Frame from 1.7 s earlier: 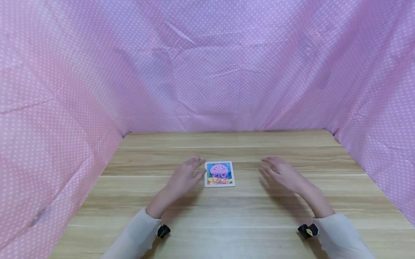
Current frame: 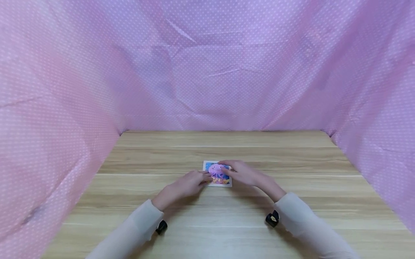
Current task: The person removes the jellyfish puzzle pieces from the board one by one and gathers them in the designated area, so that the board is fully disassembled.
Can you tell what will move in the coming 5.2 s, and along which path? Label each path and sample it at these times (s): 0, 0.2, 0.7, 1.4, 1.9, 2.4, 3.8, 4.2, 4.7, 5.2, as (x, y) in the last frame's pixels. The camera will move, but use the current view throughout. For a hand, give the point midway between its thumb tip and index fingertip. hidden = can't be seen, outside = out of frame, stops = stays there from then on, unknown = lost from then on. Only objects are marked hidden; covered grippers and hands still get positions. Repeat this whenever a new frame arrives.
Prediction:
blue and pink corner puzzle piece: (209, 166) (209, 166) (209, 166) (209, 166) (209, 166) (209, 167) (211, 164) (217, 162) (227, 161) (237, 162)
right hand: (219, 167) (216, 166) (209, 165) (208, 166) (208, 168) (209, 168) (210, 162) (216, 160) (227, 159) (237, 161)

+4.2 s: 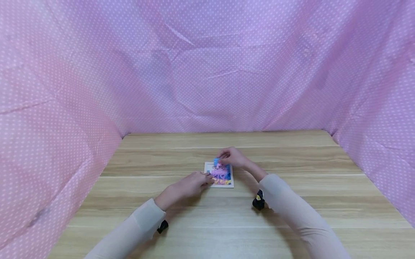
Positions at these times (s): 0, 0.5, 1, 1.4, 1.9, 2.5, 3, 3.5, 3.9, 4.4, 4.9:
blue and pink corner puzzle piece: (217, 163) (227, 161) (238, 163) (239, 164) (240, 164) (240, 164) (240, 166) (240, 166) hidden hidden hidden
right hand: (216, 161) (228, 159) (238, 161) (240, 162) (240, 162) (240, 161) (233, 159) (221, 162) (215, 166) (211, 168) (211, 170)

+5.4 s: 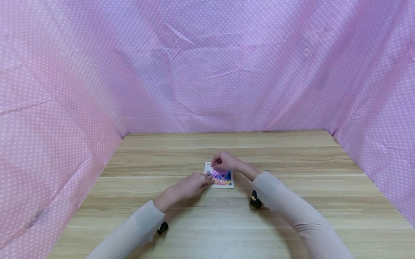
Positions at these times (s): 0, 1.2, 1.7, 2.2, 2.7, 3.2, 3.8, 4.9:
pink jellyfish face puzzle piece: (218, 168) (217, 165) (218, 165) (218, 165) (219, 166) (224, 159) (235, 157) (251, 165)
right hand: (211, 169) (213, 168) (215, 168) (216, 168) (217, 169) (221, 161) (235, 156) (252, 164)

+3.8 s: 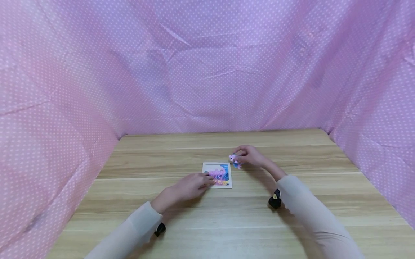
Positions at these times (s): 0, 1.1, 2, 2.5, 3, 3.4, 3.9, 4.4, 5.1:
pink jellyfish face puzzle piece: (233, 158) (250, 166) stops
right hand: (233, 157) (250, 164) (245, 160) (232, 161) (222, 165) (219, 168) stops

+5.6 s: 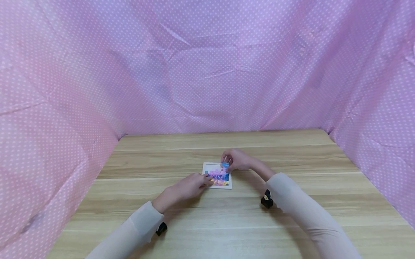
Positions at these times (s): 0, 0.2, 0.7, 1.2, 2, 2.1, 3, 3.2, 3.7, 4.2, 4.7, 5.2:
blue corner puzzle piece: (225, 165) (225, 166) (225, 162) (233, 160) (255, 159) (258, 160) (262, 164) stops
right hand: (223, 169) (223, 169) (222, 164) (233, 161) (256, 159) (258, 159) (257, 158) (248, 160) (230, 167) (227, 171) stops

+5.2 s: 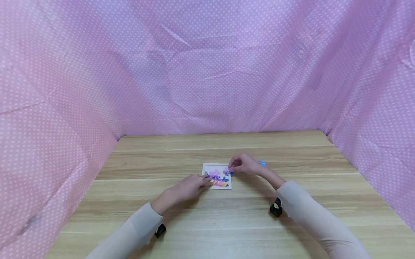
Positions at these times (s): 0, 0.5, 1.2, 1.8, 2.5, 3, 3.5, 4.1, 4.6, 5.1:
pink and dark blue edge puzzle piece: (229, 172) (238, 172) (257, 174) (264, 175) stops
right hand: (229, 171) (238, 170) (259, 172) (266, 175) (262, 168) (253, 167) (241, 167) (225, 170) (218, 172) (216, 178)

